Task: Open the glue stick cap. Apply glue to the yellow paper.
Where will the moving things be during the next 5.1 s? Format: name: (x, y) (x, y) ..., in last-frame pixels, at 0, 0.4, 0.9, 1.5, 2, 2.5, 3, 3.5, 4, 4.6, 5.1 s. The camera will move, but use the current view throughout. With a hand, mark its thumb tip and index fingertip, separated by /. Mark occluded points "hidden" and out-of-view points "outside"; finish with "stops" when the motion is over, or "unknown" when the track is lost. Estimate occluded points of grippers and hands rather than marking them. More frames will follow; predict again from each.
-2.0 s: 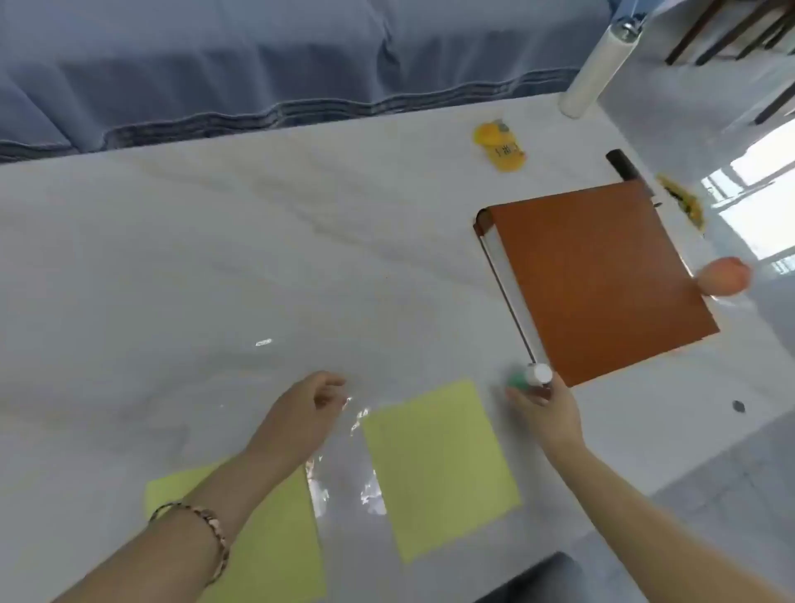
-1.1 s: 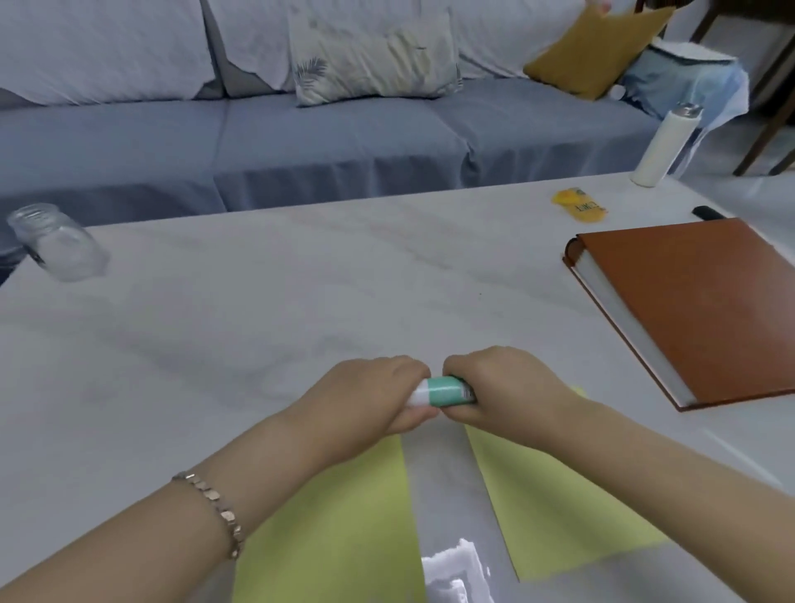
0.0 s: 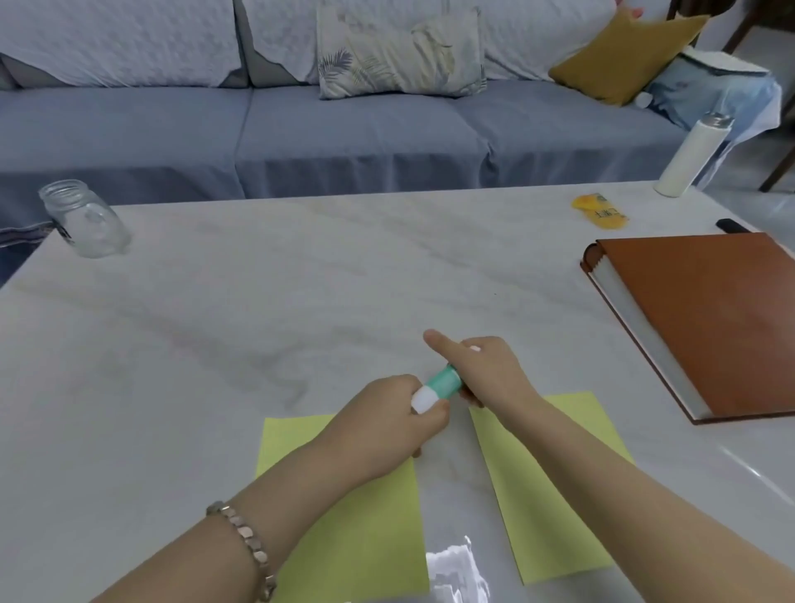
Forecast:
green and white glue stick: (442, 384) (438, 374) (464, 320) (462, 360) (388, 373) (389, 377) (400, 387) (403, 392) (396, 395) (400, 399) (435, 401)
small white glue cap: hidden hidden (392, 390) (323, 372) (303, 373) stops
yellow paper sheet: (352, 516) (352, 516) (352, 516) (352, 516) (352, 516) (352, 516) (352, 516) (352, 516) (352, 516) (352, 516) (344, 502)
left hand: (448, 397)/(421, 416) (440, 387)/(413, 416) (419, 374)/(375, 403) (315, 373)/(326, 347) (383, 362)/(381, 361) (389, 365)/(386, 349) (402, 373)/(393, 363) (406, 377)/(397, 368) (401, 376)/(386, 376) (406, 385)/(386, 382) (298, 492)/(295, 471)
right hand: (424, 333)/(472, 366) (432, 352)/(459, 353) (458, 316)/(450, 328) (466, 333)/(467, 362) (415, 371)/(388, 386) (396, 392)/(410, 433) (417, 383)/(411, 415) (397, 394)/(418, 450) (418, 380)/(402, 440) (411, 390)/(398, 430) (436, 406)/(449, 413)

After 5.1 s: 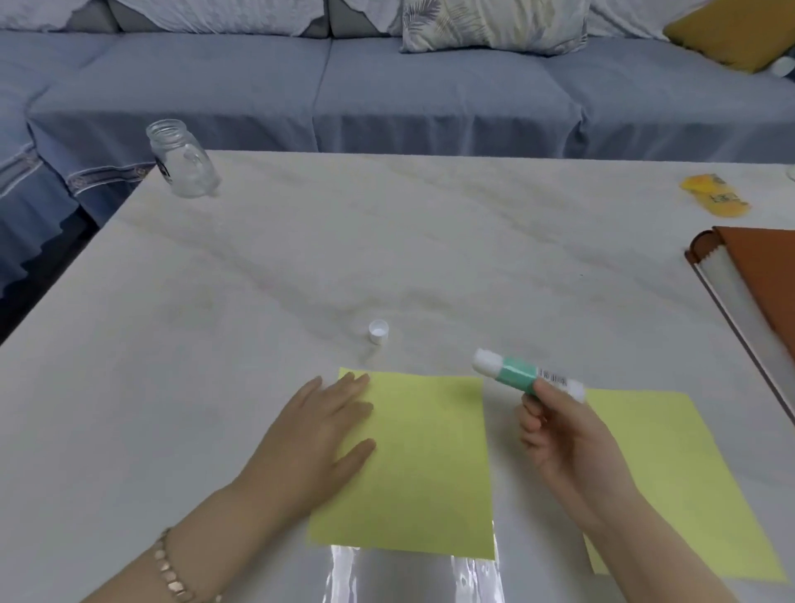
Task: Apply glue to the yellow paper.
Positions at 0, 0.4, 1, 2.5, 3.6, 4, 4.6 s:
green and white glue stick: (528, 377) (535, 394) (465, 349) (427, 360) (507, 352) (492, 348) (456, 353)
yellow paper sheet: (407, 460) (463, 446) (467, 450) (463, 462) (471, 448) stops
left hand: (374, 443)/(367, 423) (425, 465)/(412, 424) (421, 463)/(408, 409) (436, 462)/(403, 419) (410, 428)/(392, 406) (422, 450)/(407, 406) (420, 449)/(408, 417)
right hand: (530, 382)/(542, 392) (537, 380)/(533, 382) (437, 349)/(452, 354) (403, 367)/(416, 362) (480, 362)/(487, 361) (464, 355)/(472, 356) (430, 357)/(437, 357)

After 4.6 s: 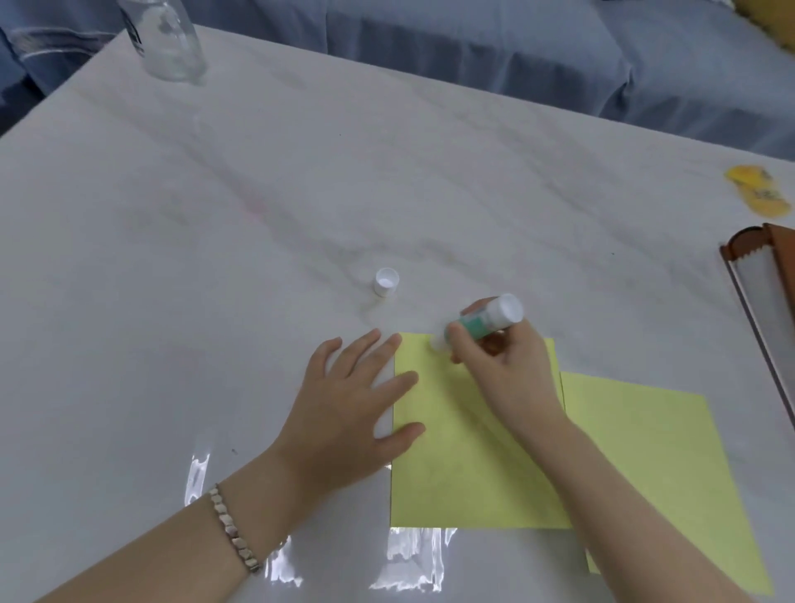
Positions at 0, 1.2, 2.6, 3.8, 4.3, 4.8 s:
green and white glue stick: (482, 322) (584, 344) (562, 361) (440, 346) (435, 406) (452, 355)
yellow paper sheet: (477, 429) (483, 430) (481, 432) (462, 453) (479, 446) (470, 450)
left hand: (420, 421)/(408, 383) (405, 407)/(408, 383) (403, 408)/(404, 393) (420, 447)/(407, 329) (424, 457)/(406, 329) (425, 454)/(405, 330)
right hand: (449, 322)/(460, 324) (547, 343)/(561, 348) (527, 364)/(539, 364) (409, 353)/(430, 355) (404, 420)/(415, 416) (422, 366)/(432, 363)

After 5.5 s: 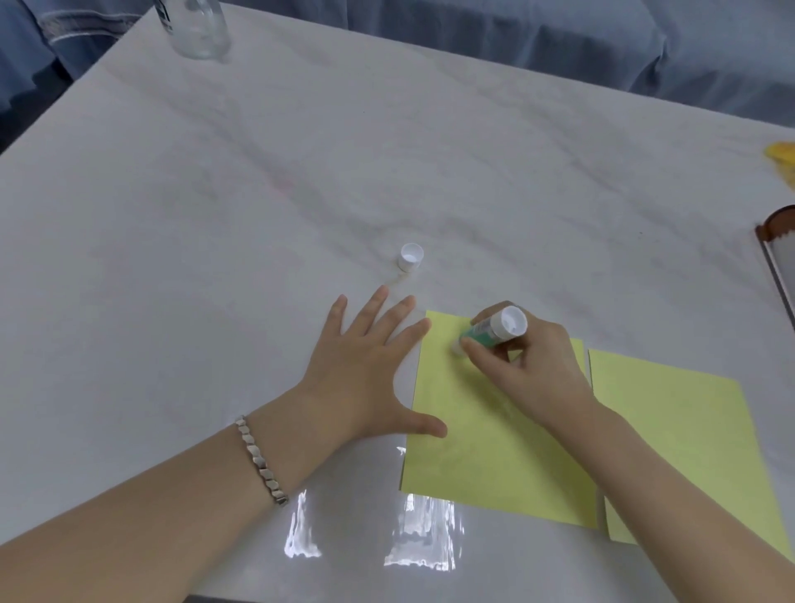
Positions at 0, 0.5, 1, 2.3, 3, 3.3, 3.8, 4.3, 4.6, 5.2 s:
green and white glue stick: (493, 329) (506, 334) (512, 393) (550, 371) (578, 353) (632, 313) (610, 367) (561, 384) (553, 332) (576, 393)
yellow paper sheet: (497, 418) (499, 418) (489, 426) (510, 416) (511, 412) (497, 396) (497, 390) stops
left hand: (449, 423)/(429, 305) (449, 423)/(430, 305) (449, 428)/(428, 303) (502, 441)/(471, 299) (493, 431)/(474, 300) (491, 417)/(484, 334) (493, 468)/(489, 441) (487, 466)/(509, 448) (488, 458)/(508, 454) (490, 455)/(508, 452)
right hand: (463, 340)/(472, 337) (474, 347)/(485, 345) (479, 406)/(490, 403) (514, 381)/(528, 381) (539, 360)/(552, 354) (597, 305)/(593, 325) (576, 368)/(586, 358) (526, 395)/(533, 389) (524, 341)/(529, 336) (540, 402)/(547, 398)

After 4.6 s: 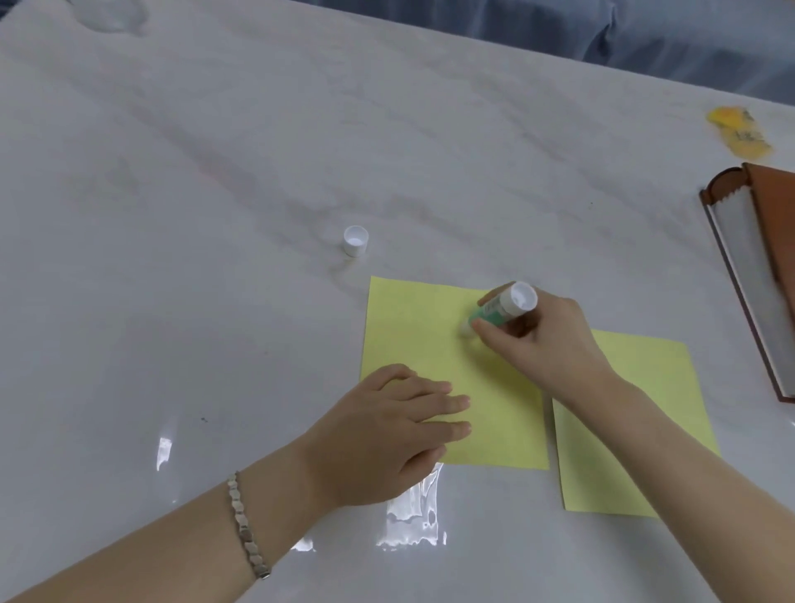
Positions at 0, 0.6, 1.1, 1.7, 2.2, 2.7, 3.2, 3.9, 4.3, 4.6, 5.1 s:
green and white glue stick: (502, 308) (525, 368) (519, 276) (525, 304) (550, 378) (547, 290) (565, 385) (559, 292) (558, 322) (456, 359) (387, 414)
left hand: (443, 440)/(464, 434) (444, 438)/(464, 432) (442, 441)/(472, 435) (443, 439)/(473, 434) (463, 434)/(470, 436) (441, 439)/(488, 428) (467, 449)/(495, 441) (469, 450)/(498, 440) (427, 404)/(451, 361) (373, 432)/(387, 334) (371, 456)/(376, 341)
right hand: (474, 320)/(478, 313) (491, 380)/(497, 375) (490, 279)/(497, 274) (496, 311)/(506, 309) (514, 385)/(522, 384) (519, 292)/(524, 284) (531, 393)/(537, 389) (528, 297)/(535, 292) (521, 329)/(529, 316) (429, 367)/(436, 356) (356, 430)/(359, 410)

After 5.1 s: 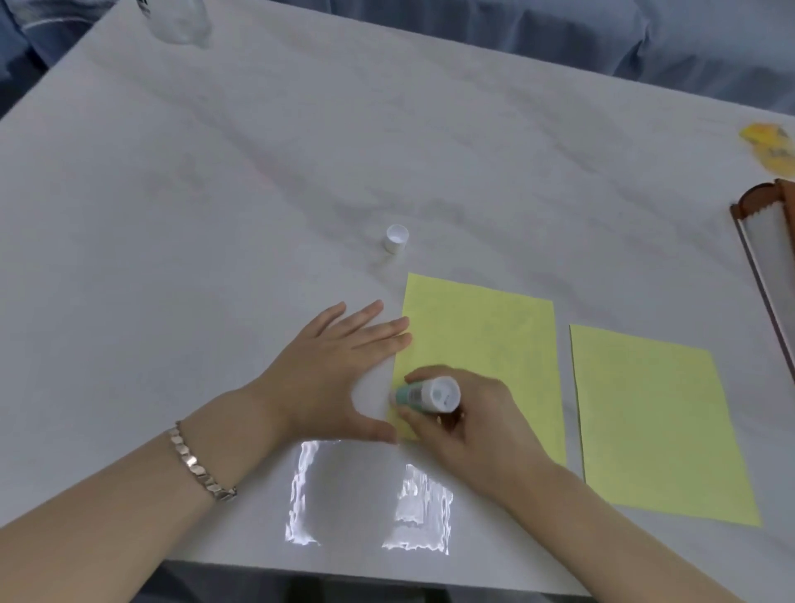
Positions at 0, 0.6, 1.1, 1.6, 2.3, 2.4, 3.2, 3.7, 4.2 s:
green and white glue stick: (426, 395) (437, 359) (480, 344) (454, 397) (469, 409) (497, 371) (516, 370) (483, 425) (520, 408)
left hand: (409, 435)/(413, 333) (407, 436)/(418, 323) (414, 438)/(428, 326) (413, 433)/(426, 327) (413, 435)/(426, 327) (413, 435)/(426, 327) (448, 446)/(446, 319) (446, 430)/(424, 309) (457, 429)/(432, 314)
right hand: (399, 408)/(400, 392) (412, 371)/(420, 369) (447, 355)/(455, 349) (426, 409)/(430, 403) (440, 421)/(444, 414) (466, 385)/(471, 379) (481, 380)/(485, 371) (457, 438)/(455, 423) (485, 419)/(496, 417)

